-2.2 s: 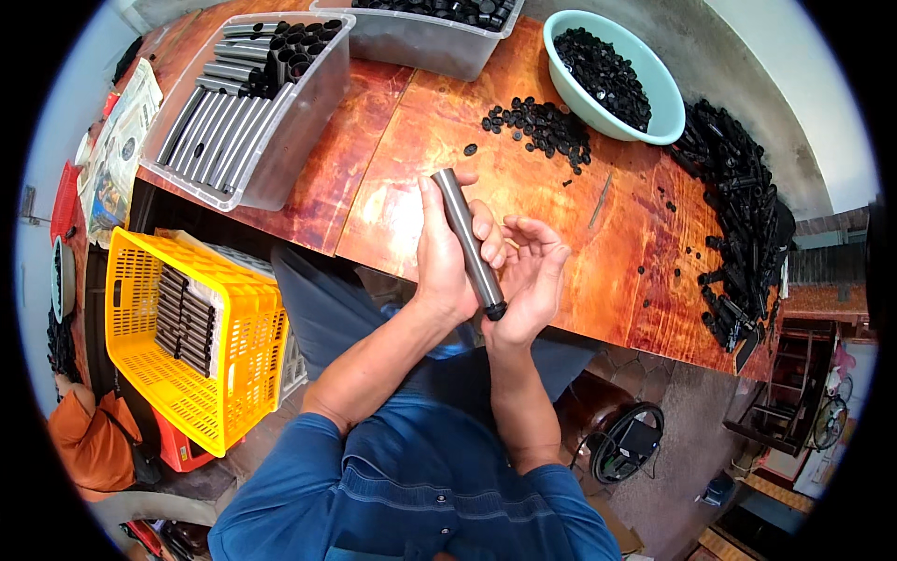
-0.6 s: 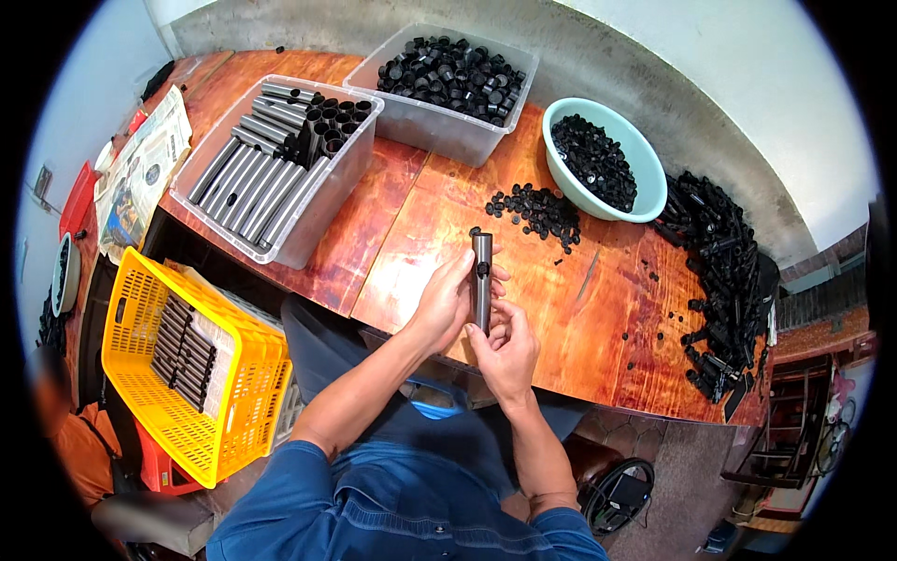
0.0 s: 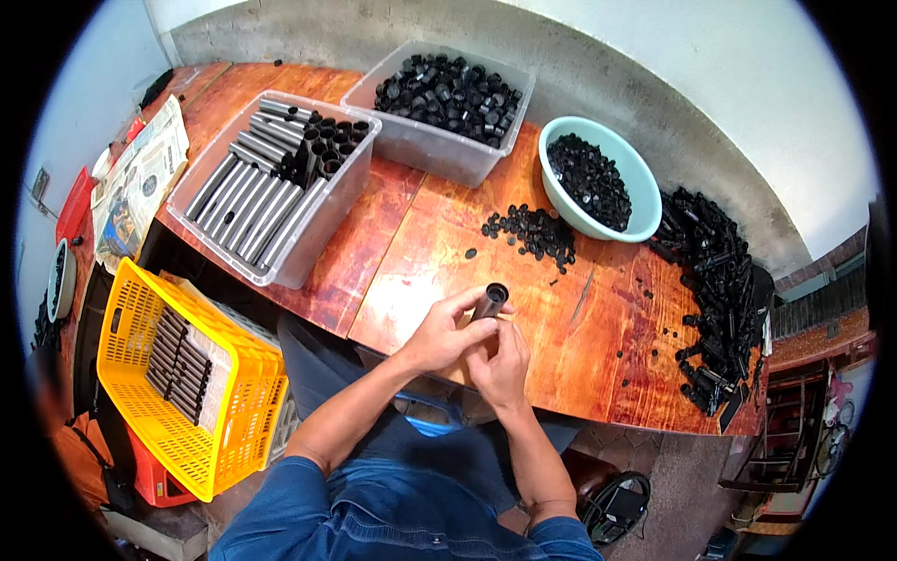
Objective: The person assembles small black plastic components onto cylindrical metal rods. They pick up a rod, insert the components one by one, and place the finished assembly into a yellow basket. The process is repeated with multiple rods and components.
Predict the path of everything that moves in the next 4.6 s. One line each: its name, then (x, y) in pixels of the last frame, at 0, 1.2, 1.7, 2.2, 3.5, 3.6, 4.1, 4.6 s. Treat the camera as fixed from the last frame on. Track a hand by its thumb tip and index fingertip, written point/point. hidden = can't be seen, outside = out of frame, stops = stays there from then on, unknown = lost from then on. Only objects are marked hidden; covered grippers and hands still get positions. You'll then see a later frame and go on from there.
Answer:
gray metal tube with side hole: (486, 309) (505, 245) (494, 264) (492, 265) (486, 280) (486, 281) (484, 276) (491, 279)
round black end cap: hidden hidden (464, 224) (464, 231) (463, 251) (464, 252) (462, 245) (469, 248)
left hand: (495, 324)/(504, 292) (447, 94)/(446, 83) (461, 232)/(462, 211) (459, 237)/(460, 220) (464, 238)/(479, 233) (462, 242)/(478, 234) (459, 233)/(472, 234) (470, 232)/(496, 235)
right hand: (471, 334)/(485, 322) (504, 265)/(519, 251) (497, 282)/(507, 264) (496, 285)/(504, 268) (483, 299)/(488, 288) (483, 301)/(482, 299) (479, 293)/(493, 278) (482, 296)/(488, 284)

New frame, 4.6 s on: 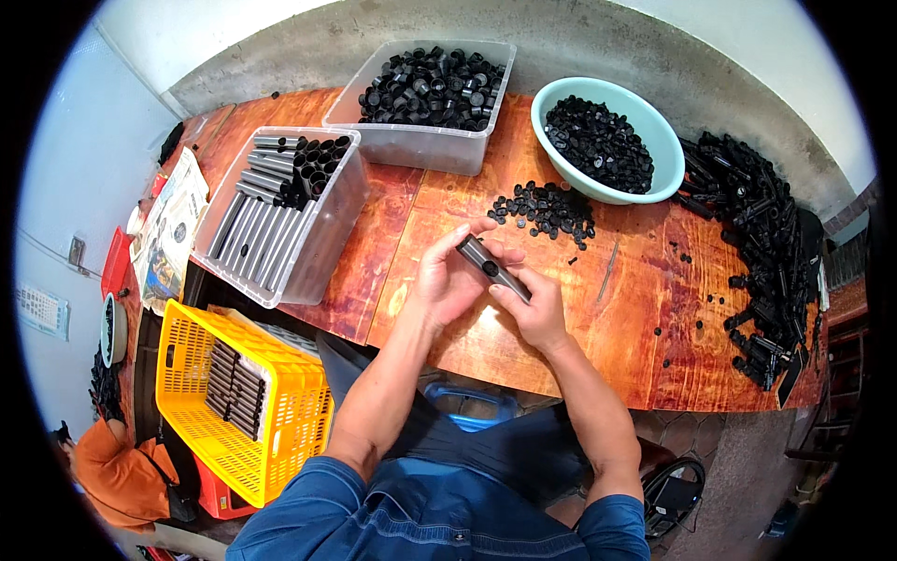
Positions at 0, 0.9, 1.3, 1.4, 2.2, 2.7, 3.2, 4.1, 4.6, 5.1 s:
gray metal tube with side hole: (495, 269) (496, 269) (504, 247) (504, 256) (451, 222) (446, 220) (466, 230) (485, 245) (496, 251) (502, 254)
black plastic tube insert: hidden hidden hidden (514, 310) (462, 269) (458, 266) (464, 280) (474, 294) (480, 300) (485, 302)
round black end cap: (464, 241) (468, 241) (487, 210) (491, 208) hidden hidden hidden hidden hidden hidden
left hand: (461, 225)/(491, 222) (465, 228)/(498, 247) (468, 217)/(511, 220) (475, 226)/(508, 228) (434, 194)/(462, 188) (428, 193)/(453, 187) (454, 203)/(484, 196) (507, 238)/(508, 217) (492, 219)/(515, 224) (499, 224)/(519, 229)
right hand: (489, 288)/(496, 274) (495, 283)/(497, 280) (503, 267)/(501, 267) (500, 270)/(496, 267) (568, 238)/(573, 232) (537, 232)/(544, 219) (501, 249)/(502, 233) (508, 252)/(513, 235) (512, 248)/(518, 229) (514, 245)/(520, 227)

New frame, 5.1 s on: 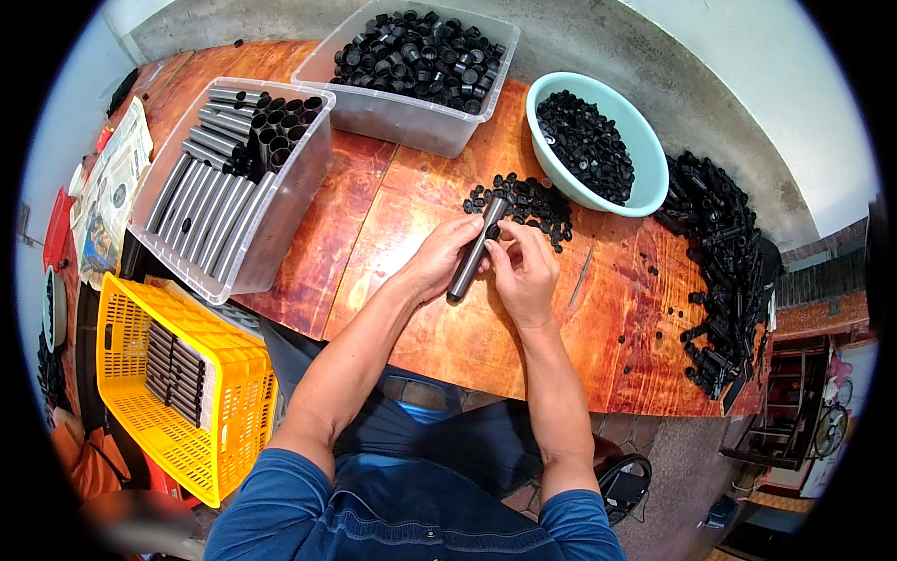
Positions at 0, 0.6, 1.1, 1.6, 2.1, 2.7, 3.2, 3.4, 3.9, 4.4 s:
gray metal tube with side hole: (476, 248) (478, 250) (471, 249) (465, 249) (475, 245) (442, 283) (436, 286) (439, 286) (428, 292) (427, 295)
left hand: (478, 216)/(497, 224) (479, 217)/(497, 229) (482, 220)/(500, 228) (473, 216)/(492, 226) (492, 244)/(494, 226) (453, 294)/(460, 266) (441, 304)/(444, 271) (442, 303)/(445, 273) (445, 306)/(443, 279) (436, 308)/(443, 278)
right hand: (492, 242)/(502, 223) (495, 240)/(500, 232) (494, 239)/(499, 227) (499, 234)/(505, 226) (508, 229)/(509, 215) (469, 282)/(469, 272) (472, 290)/(472, 275) (474, 291)/(474, 276) (439, 227)/(453, 238) (435, 231)/(454, 228)

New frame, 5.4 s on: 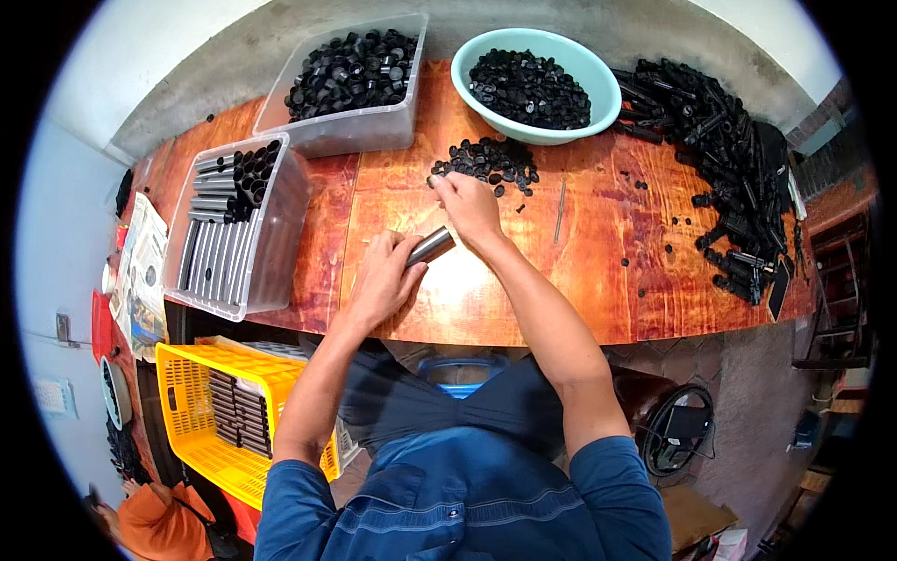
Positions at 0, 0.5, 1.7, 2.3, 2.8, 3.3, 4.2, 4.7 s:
gray metal tube with side hole: (418, 252) (385, 252) (414, 246) (416, 246) (407, 251) (399, 254) (407, 252) (409, 252)
black plastic tube insert: hidden (387, 301) (420, 295) (418, 297) (408, 302) (403, 305) (415, 302) (419, 300)
small black oval button: hidden (418, 244) (413, 224) (415, 227) (409, 223) (393, 232) (402, 231) (402, 232)
left hand: (420, 267)/(417, 238) (378, 239)/(395, 239) (415, 235)/(427, 227) (416, 233)/(431, 229) (401, 226)/(423, 237) (382, 225)/(414, 231) (392, 229)/(415, 230) (392, 232)/(410, 223)
right hand: (433, 179)/(440, 198) (427, 236)/(434, 228) (420, 217)/(419, 208) (416, 220)/(418, 217) (421, 210)/(415, 220) (422, 208)/(421, 219) (407, 241)/(404, 225) (410, 240)/(406, 225)

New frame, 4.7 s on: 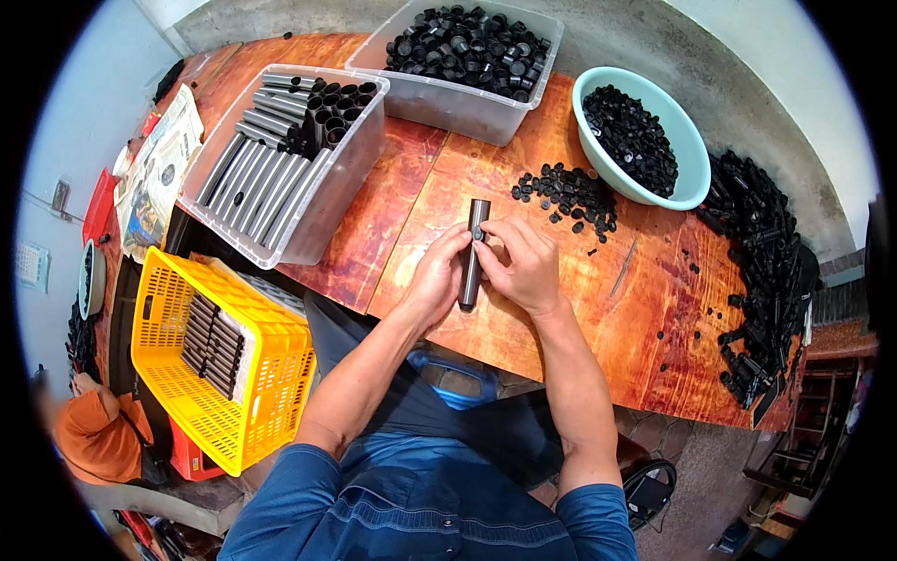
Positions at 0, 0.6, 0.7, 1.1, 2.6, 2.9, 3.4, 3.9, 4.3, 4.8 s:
gray metal tube with side hole: (472, 255) (468, 259) (463, 258) (460, 257) (471, 254) (470, 261) (473, 263) (476, 270) (467, 281) (471, 279)
black plastic tube insert: (465, 307) (459, 314) (452, 312) (446, 312) hidden (417, 274) hidden hidden hidden hidden
left hand: (463, 228)/(483, 225) (462, 227)/(486, 239) (455, 224)/(484, 237) (452, 222)/(481, 235) (489, 263)/(485, 238) (493, 272)/(492, 246) (482, 275)/(485, 247) (482, 287)/(483, 258) (488, 289)/(484, 261) (489, 289)/(486, 262)
right hand: (482, 244)/(486, 229) (481, 245)/(486, 230) (490, 235)/(496, 224) (490, 233)/(494, 224) (501, 239)/(497, 230) (504, 256)/(498, 247) (505, 262)/(501, 250) (508, 267)/(506, 256) (477, 207)/(489, 204) (483, 206)/(504, 207)

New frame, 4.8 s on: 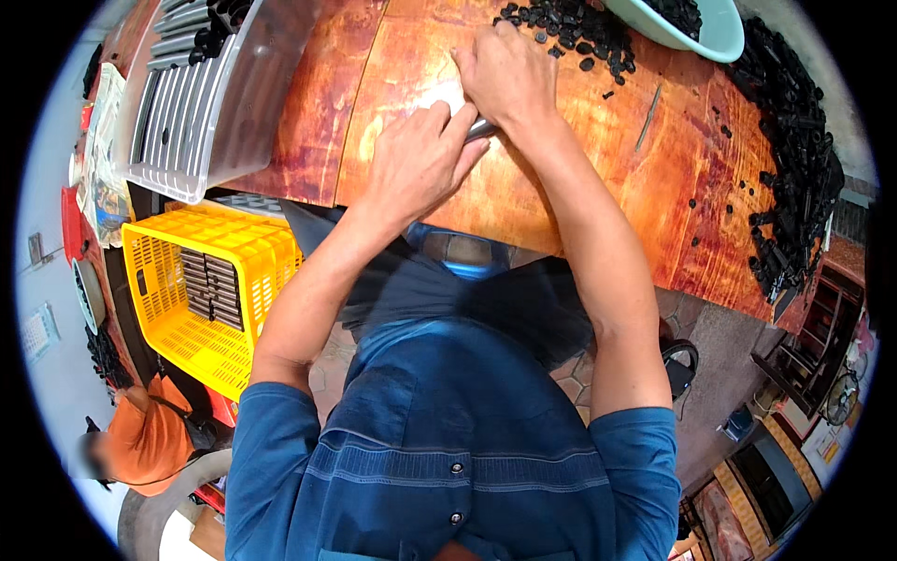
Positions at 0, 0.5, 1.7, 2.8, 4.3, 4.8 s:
gray metal tube with side hole: (455, 137) (448, 146) (459, 131) (463, 127) (473, 134) (470, 122)
left hand: (481, 146)/(471, 115) (474, 159)/(468, 117) (500, 135)/(484, 76) (502, 136)/(499, 72) (504, 145)/(504, 84) (506, 131)/(505, 73)
right hand: (457, 49)/(485, 47) (455, 59)/(477, 55) (460, 47)/(480, 48) (486, 50)/(497, 49) (496, 50)/(508, 49) (485, 38)/(509, 37)

